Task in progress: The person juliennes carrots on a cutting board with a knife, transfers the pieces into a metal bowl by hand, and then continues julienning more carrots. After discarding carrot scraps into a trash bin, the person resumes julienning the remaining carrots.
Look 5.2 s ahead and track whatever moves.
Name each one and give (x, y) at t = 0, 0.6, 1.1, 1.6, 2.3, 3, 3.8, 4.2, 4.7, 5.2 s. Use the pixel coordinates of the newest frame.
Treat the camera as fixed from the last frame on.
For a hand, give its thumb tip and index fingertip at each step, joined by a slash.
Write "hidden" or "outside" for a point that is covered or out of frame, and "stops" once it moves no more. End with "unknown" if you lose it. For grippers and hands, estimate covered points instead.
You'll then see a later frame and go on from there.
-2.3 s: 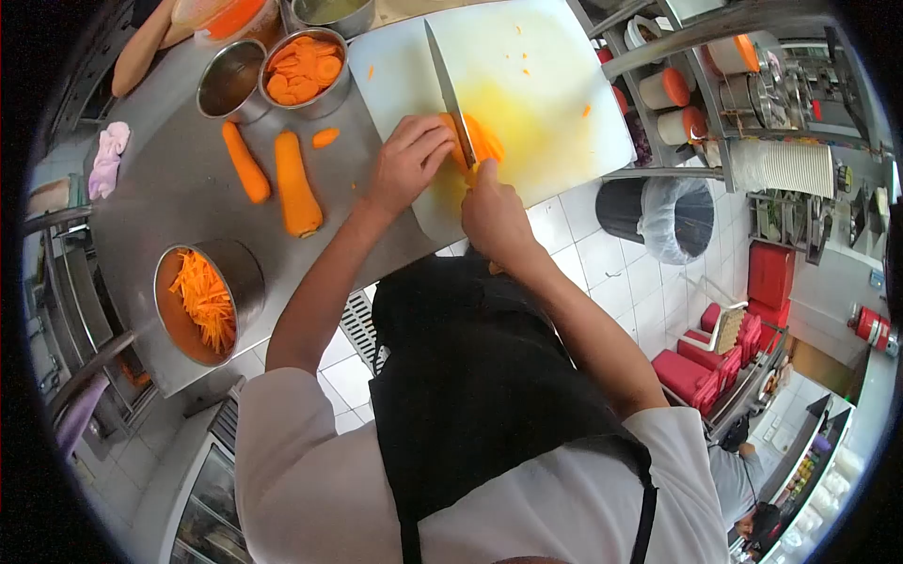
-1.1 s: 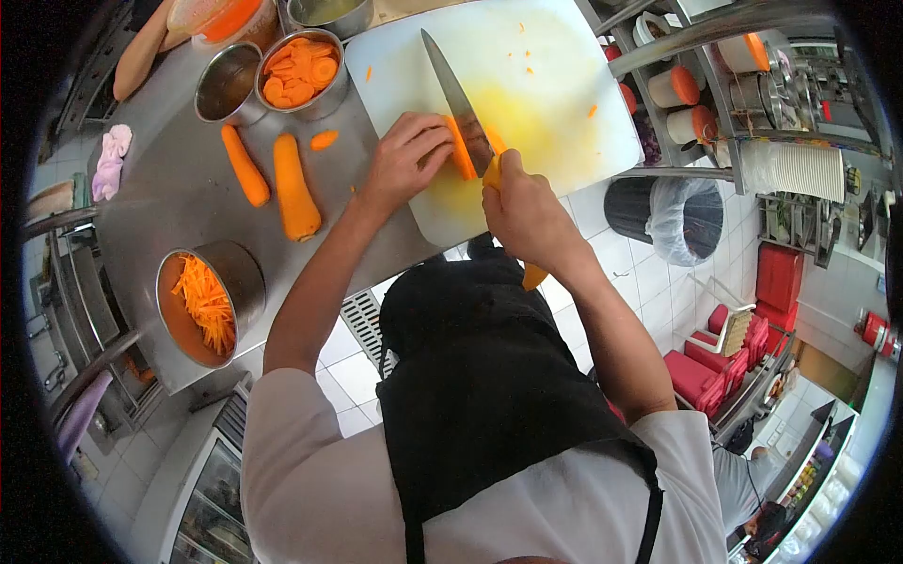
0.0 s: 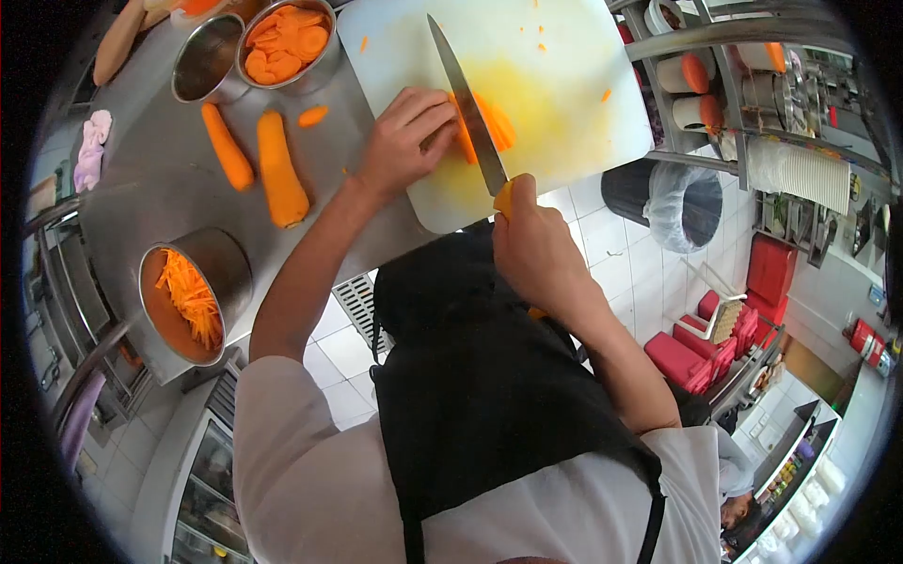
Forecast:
chef's knife with yellow handle: (488, 158) (485, 143) (471, 127) (467, 121) (482, 130) (477, 129) (461, 117) (461, 114) (569, 115) (579, 98)
peeled carrot piece: (463, 133) (467, 134) (462, 129) (457, 124) (461, 128) (460, 129) (453, 121) (450, 119) (442, 123) (432, 118)
left hand: (452, 124)/(454, 112) (454, 125)/(457, 109) (453, 124)/(453, 110) (452, 123)/(451, 111) (448, 123)/(447, 111) (447, 121)/(448, 111) (447, 123)/(445, 111) (443, 119)/(441, 109) (433, 124)/(432, 93) (434, 133)/(427, 100)
right hand: (499, 217)/(517, 199) (499, 196)/(510, 180) (479, 178)/(496, 162) (473, 175)/(492, 152) (489, 178)/(511, 159) (485, 180)/(504, 168) (473, 169)/(485, 152) (466, 165)/(493, 132) (575, 156)/(589, 134) (580, 149)/(602, 130)

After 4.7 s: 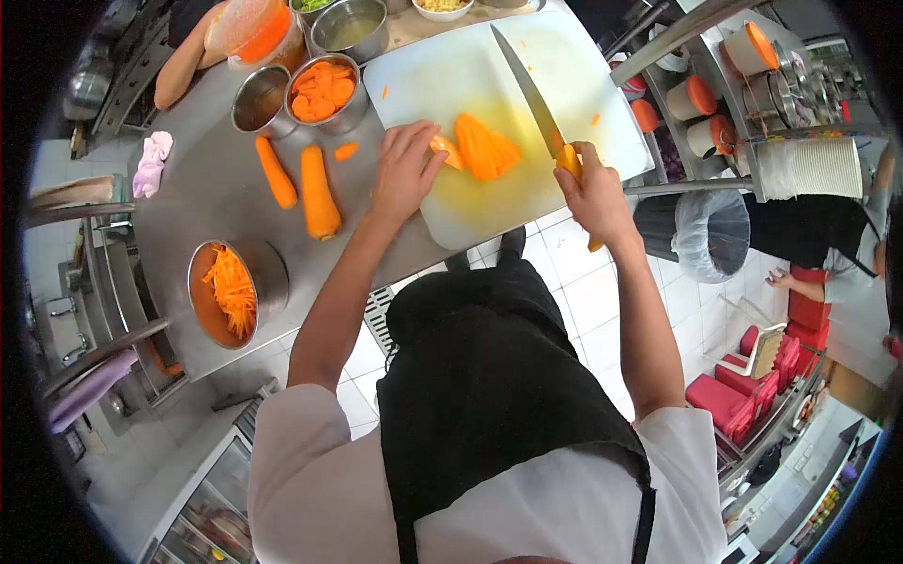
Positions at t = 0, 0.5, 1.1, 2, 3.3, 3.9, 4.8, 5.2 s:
chef's knife with yellow handle: (552, 135) (563, 121) (556, 125) (564, 127) (449, 183) (455, 178) (563, 156) (562, 168)
peeled carrot piece: (447, 152) (441, 150) (444, 126) (433, 159) (436, 180) stops
small carrot scrap: hidden hidden hidden hidden hidden hidden (574, 138) (577, 159)
left hand: (440, 154)/(437, 128) (443, 162)/(437, 136) (448, 136)/(439, 120) (436, 173)/(423, 174) (431, 194)/(422, 174) (431, 190)/(422, 173) (498, 152)/(504, 139) (558, 164)/(565, 150)
right hand: (560, 170)/(573, 150) (572, 168)/(590, 148) (563, 169)/(575, 150) (566, 165)/(577, 144) (468, 248)/(469, 194) (475, 229)/(479, 173) (586, 222)/(610, 198) (588, 234)/(612, 213)

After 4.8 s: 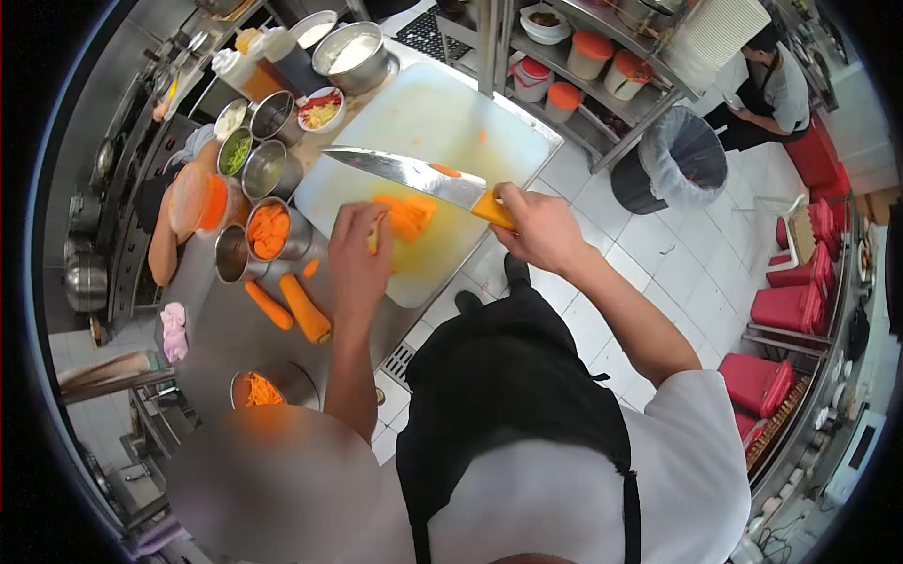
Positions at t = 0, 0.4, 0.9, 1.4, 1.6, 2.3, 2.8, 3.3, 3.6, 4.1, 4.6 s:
chef's knife with yellow handle: (451, 188) (455, 198) (460, 196) (448, 168) stops
small carrot scrap: (444, 171) (453, 186) (449, 197) (446, 207) (473, 215) hidden hidden hidden hidden hidden hidden
left hand: (385, 220)/(383, 207) (440, 199)/(440, 185) (445, 207)/(446, 194) (452, 212)/(447, 203) (478, 217)/(470, 212) (632, 266)/(631, 252) (584, 320)/(580, 303) (565, 301)/(555, 288) (584, 272)/(572, 264) (632, 248)/(625, 252) (618, 269)/(609, 270)
right hand: (497, 230)/(502, 198) (503, 238)/(510, 210) (502, 236)/(514, 210) (487, 195)/(487, 175) (490, 182)/(490, 170) (743, 218)/(742, 216) (640, 269)/(642, 264) (652, 262)/(653, 257) (745, 211)/(744, 210) (817, 119)/(816, 120) (785, 93)/(784, 94)

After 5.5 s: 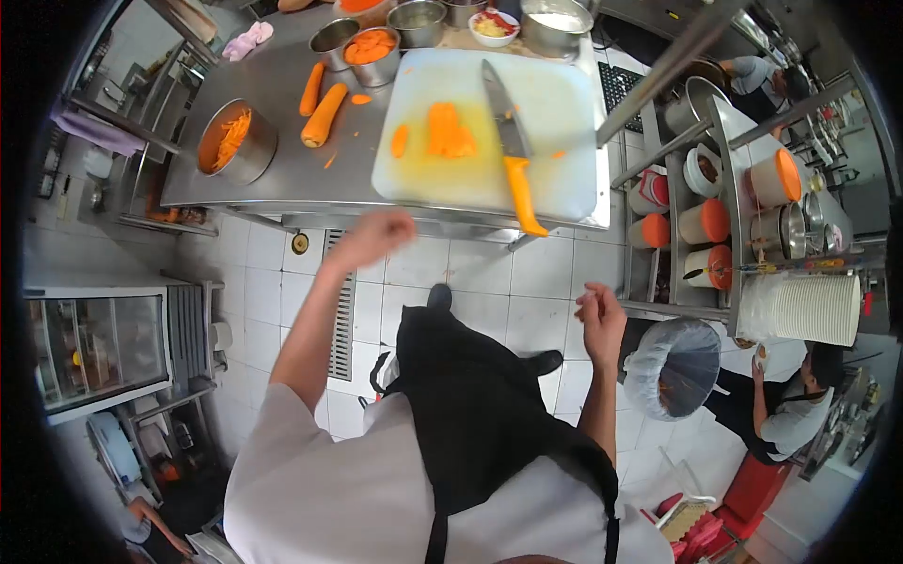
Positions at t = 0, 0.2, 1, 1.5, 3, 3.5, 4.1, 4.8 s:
chef's knife with yellow handle: (511, 140) (511, 140) (513, 140) (514, 139) (406, 142) (402, 140) (406, 143) (396, 149)
left hand: (413, 234)/(411, 237) (391, 151)/(384, 155) (386, 157)/(381, 143) (395, 148)/(400, 138) stops
right hand: (589, 296)/(585, 288) (550, 244)/(548, 235) (510, 185)/(529, 170) (510, 176)/(530, 168) (401, 178)/(420, 144) (397, 173)/(418, 144) (399, 180)/(419, 150) (388, 183)/(409, 152)

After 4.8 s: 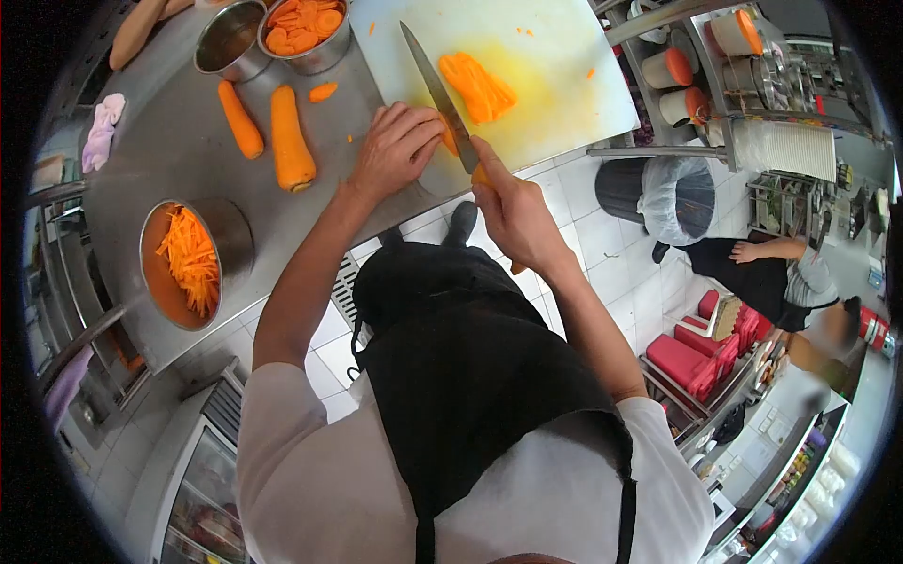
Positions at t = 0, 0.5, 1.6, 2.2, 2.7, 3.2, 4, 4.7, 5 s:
chef's knife with yellow handle: (464, 145) (466, 143) (455, 133) (447, 122) (446, 126) (470, 114) (559, 73) (540, 67) (544, 71)
left hand: (437, 139)/(439, 127) (432, 140)/(439, 129) (430, 140)/(438, 128) (426, 139)/(436, 126) (428, 143)/(435, 129) (432, 138)/(435, 130) (441, 142)/(447, 118) (429, 138)/(421, 119) (428, 141)/(433, 128)
right hand: (480, 192)/(480, 142) (483, 186)/(482, 135) (473, 183)/(472, 132) (463, 175)/(463, 124) (461, 172)/(462, 123) (486, 164)/(492, 114) (576, 104)/(586, 81) (554, 106)/(557, 86) (520, 117)/(531, 99)

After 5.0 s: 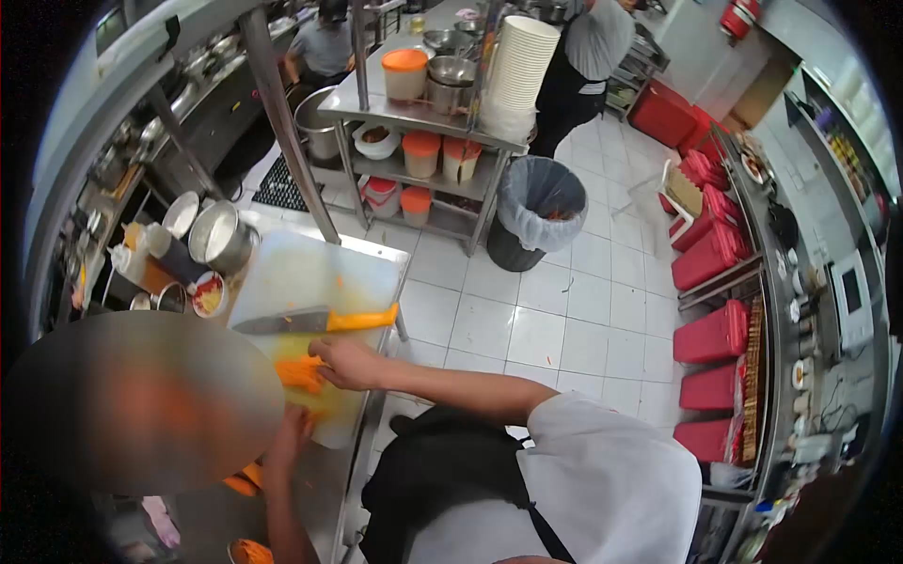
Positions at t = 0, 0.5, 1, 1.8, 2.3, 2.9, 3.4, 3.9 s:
pile of carrot slices: (299, 374) (300, 368) (303, 364) (316, 373) (320, 369) (317, 380) stops
left hand: (308, 421)/(304, 412) (272, 388)/(270, 384) (290, 379)/(280, 346) (325, 395)/(296, 360) (327, 385)/(302, 360) (324, 394)/(296, 365) (318, 392)/(299, 378) (317, 392)/(296, 377)
right hand: (319, 370)/(315, 353) (310, 368)/(308, 348) (314, 378)/(317, 351) (323, 368)/(317, 353) (325, 363)/(326, 352) (321, 370)/(330, 374) (322, 374)/(308, 356) (320, 376)/(309, 361)

